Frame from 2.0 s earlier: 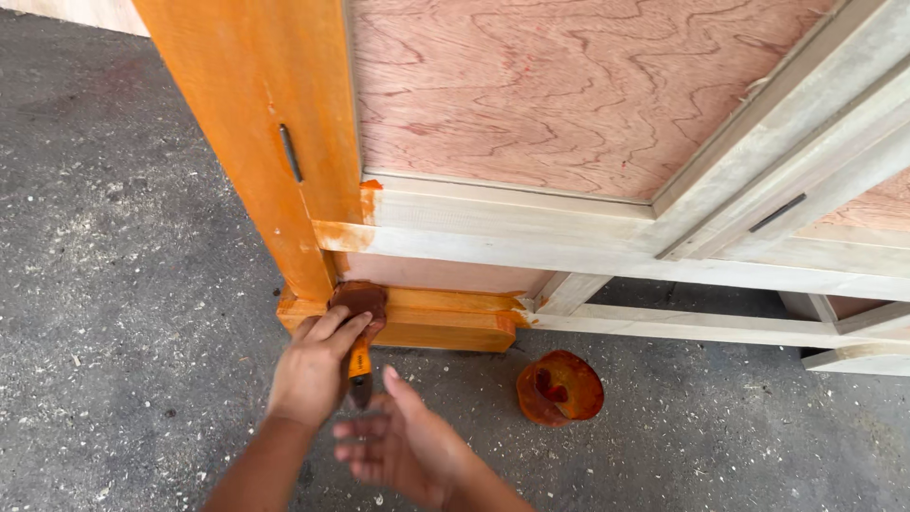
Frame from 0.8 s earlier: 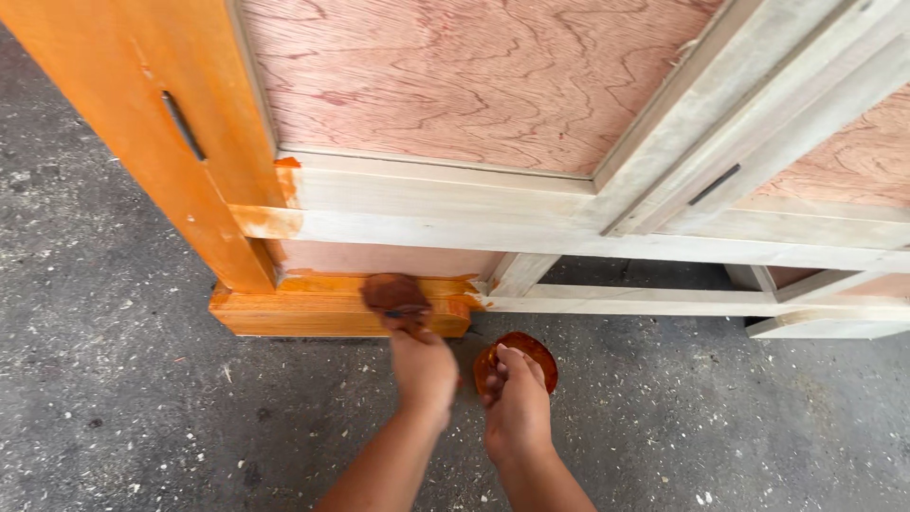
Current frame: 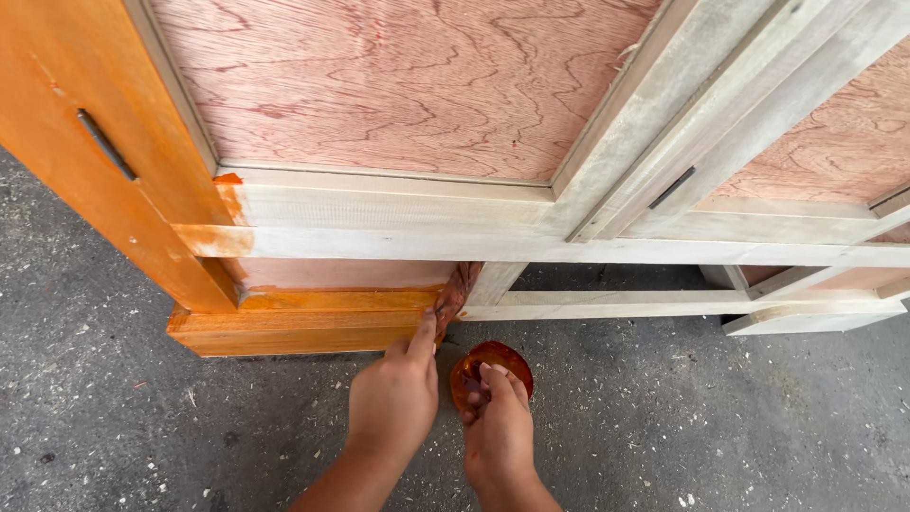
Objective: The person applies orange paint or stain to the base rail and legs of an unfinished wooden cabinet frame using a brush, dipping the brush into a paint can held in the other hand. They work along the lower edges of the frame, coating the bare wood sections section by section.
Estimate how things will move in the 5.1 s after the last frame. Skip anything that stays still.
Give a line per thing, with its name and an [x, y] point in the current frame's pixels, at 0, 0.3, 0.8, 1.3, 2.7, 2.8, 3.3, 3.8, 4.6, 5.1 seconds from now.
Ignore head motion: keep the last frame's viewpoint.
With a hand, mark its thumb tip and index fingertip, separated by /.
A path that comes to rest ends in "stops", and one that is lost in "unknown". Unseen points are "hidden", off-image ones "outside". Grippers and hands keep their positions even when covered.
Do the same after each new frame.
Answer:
cloth-wrapped paintbrush with orange handle: [446, 310] [448, 315] [443, 302] [447, 302] [444, 310] [433, 312] [427, 299] [414, 316] [419, 314] [426, 316]
left hand: [431, 359]/[429, 310] [430, 354]/[432, 324] [419, 332]/[423, 304] [422, 331]/[424, 312] [419, 343]/[421, 335] [398, 345]/[399, 345] [447, 336]/[445, 338] [401, 349]/[388, 319] [405, 347]/[393, 293] [412, 367]/[405, 299]
right hand: [489, 369]/[493, 369] [478, 372]/[482, 372] [473, 368]/[476, 368] [470, 365]/[474, 367] [455, 359]/[456, 365] [448, 360]/[445, 367] [453, 367]/[433, 361] [449, 361]/[427, 358] [458, 359]/[435, 360] [455, 358]/[427, 357]

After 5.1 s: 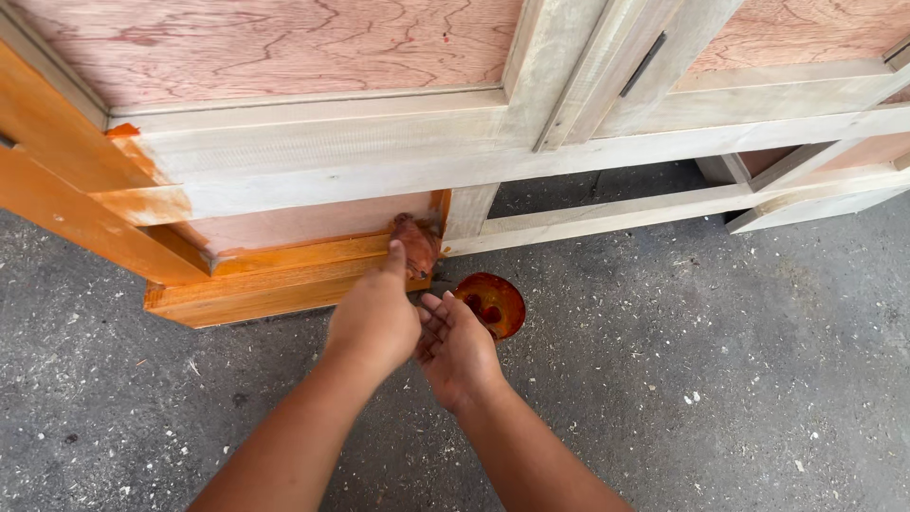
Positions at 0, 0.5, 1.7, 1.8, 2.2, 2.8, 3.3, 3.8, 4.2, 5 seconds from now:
cloth-wrapped paintbrush with orange handle: [412, 256] [404, 259] hidden hidden [476, 312] [413, 305] [411, 267] [402, 256] [416, 262] [420, 235]
left hand: [405, 308]/[388, 242] [388, 308]/[384, 247] [462, 324]/[463, 324] [460, 327]/[459, 327] [442, 319]/[444, 317] [398, 356]/[388, 331] [397, 312]/[393, 291] [383, 308]/[383, 283] [399, 307]/[400, 283] [392, 294]/[397, 250]
right hand: [450, 294]/[422, 297] [452, 298]/[432, 302] [452, 332]/[529, 295] [451, 335]/[527, 298] [453, 345]/[513, 307] [469, 341]/[533, 305] [476, 363]/[522, 346] [449, 375]/[486, 353] [446, 372]/[482, 350] [437, 367]/[474, 344]

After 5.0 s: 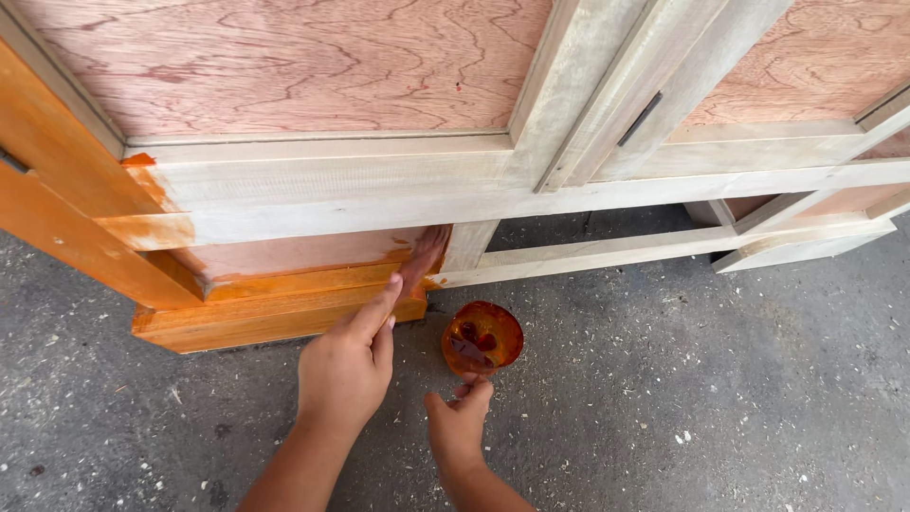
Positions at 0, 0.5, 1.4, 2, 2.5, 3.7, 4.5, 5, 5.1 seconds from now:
cloth-wrapped paintbrush with orange handle: [418, 266] [424, 283] [290, 287] [349, 268] [204, 308] [298, 293] [360, 283] [223, 325] [214, 320]
left hand: [388, 324]/[394, 281] [401, 333]/[409, 294] [295, 322]/[272, 281] [383, 318]/[345, 282] [230, 359]/[199, 318] [299, 340]/[279, 304] [358, 326]/[345, 293] [253, 385]/[208, 356] [246, 376]/[199, 348]
right hand: [428, 399]/[465, 376] [423, 397]/[458, 377] [413, 391]/[449, 369] [433, 391]/[466, 371] [424, 388]/[457, 367] [419, 388]/[452, 366] [427, 383]/[461, 364] [414, 390]/[447, 368] [414, 389]/[447, 367]

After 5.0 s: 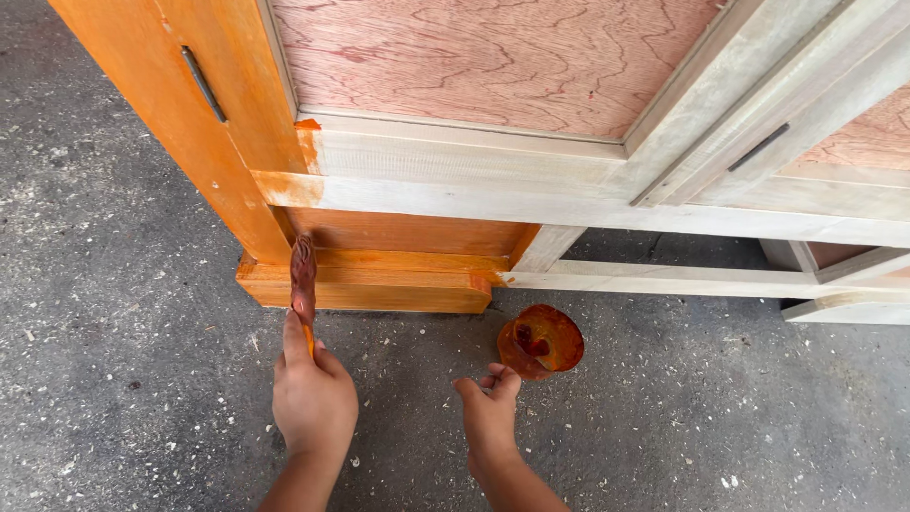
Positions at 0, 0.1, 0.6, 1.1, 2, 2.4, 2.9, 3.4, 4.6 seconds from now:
cloth-wrapped paintbrush with orange handle: [303, 289] [296, 283] [387, 301] [407, 320] [333, 278] [329, 278] [330, 281] [451, 285] [408, 273]
left hand: [320, 348]/[285, 315] [315, 339]/[279, 306] [392, 359]/[373, 318] [442, 401]/[383, 315] [361, 324]/[329, 291] [357, 334]/[327, 297] [360, 333]/[328, 295] [459, 342]/[454, 299] [399, 303]/[414, 305]
right hand: [458, 384]/[491, 368] [458, 382]/[491, 368] [435, 362]/[409, 372] [420, 342]/[399, 346] [348, 289]/[333, 311] [345, 294]/[331, 314] [346, 294]/[330, 300] [459, 305]/[442, 296] [494, 331]/[469, 333]

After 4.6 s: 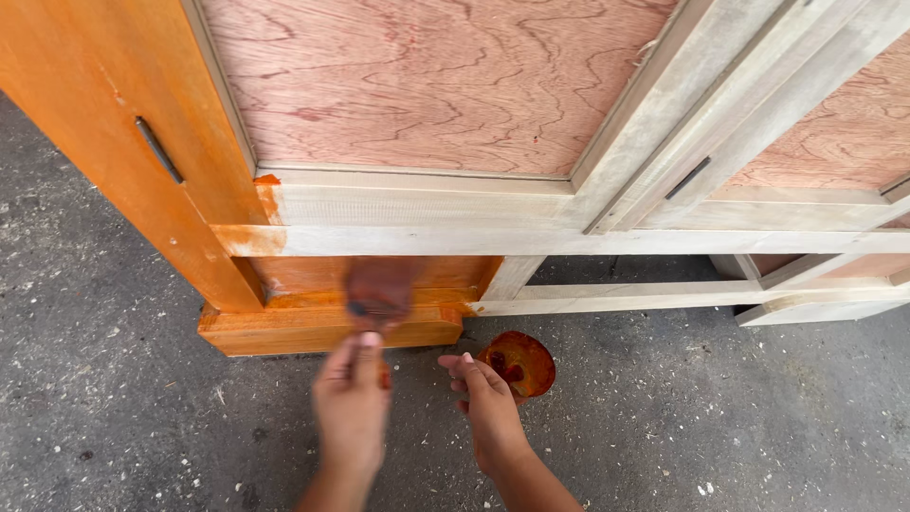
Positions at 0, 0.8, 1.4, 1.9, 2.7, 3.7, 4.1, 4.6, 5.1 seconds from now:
cloth-wrapped paintbrush with orange handle: [377, 309] [470, 309] [516, 355] [453, 360] [365, 365] [196, 283] [265, 346] [210, 269] [242, 319]
left hand: [370, 340]/[385, 340] [466, 337]/[469, 341] [484, 355]/[481, 354] [499, 389]/[492, 382] [347, 403]/[358, 399] [195, 330]/[220, 326] [269, 371]/[287, 379] [227, 331]/[244, 317] [258, 368]/[259, 369]
right hand: [467, 359]/[443, 364] [460, 406]/[481, 401] [473, 395]/[558, 374] [475, 398]/[549, 376] [478, 410]/[552, 417] [394, 411]/[456, 392] [391, 413]/[452, 395] stops

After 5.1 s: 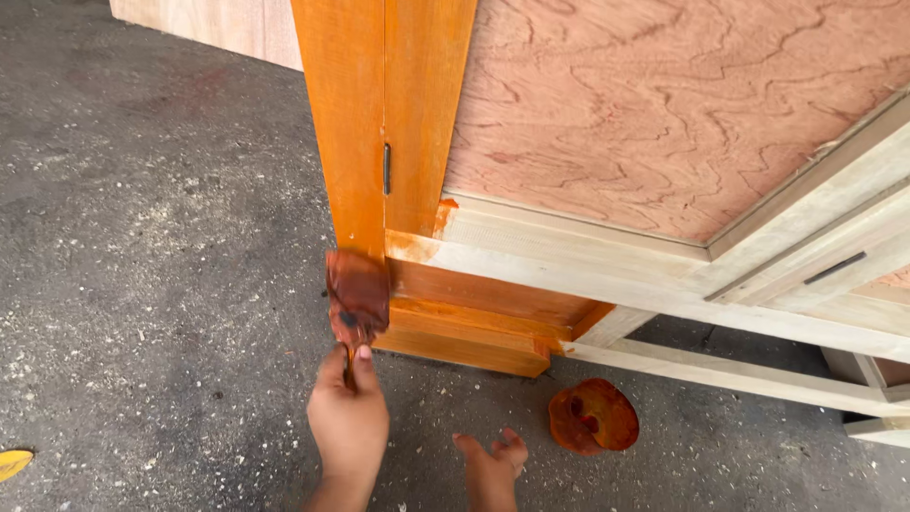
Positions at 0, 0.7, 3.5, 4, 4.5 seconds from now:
cloth-wrapped paintbrush with orange handle: [355, 311] [351, 314] [329, 234] [394, 380] [436, 353]
left hand: [361, 358]/[359, 359] [352, 359]/[337, 339] [328, 290]/[336, 295] [389, 421]/[368, 380] [419, 418]/[420, 361]
right hand: [457, 433]/[511, 435] [457, 439]/[510, 438] [460, 403]/[511, 408] [439, 422]/[474, 419] [462, 431]/[468, 426]

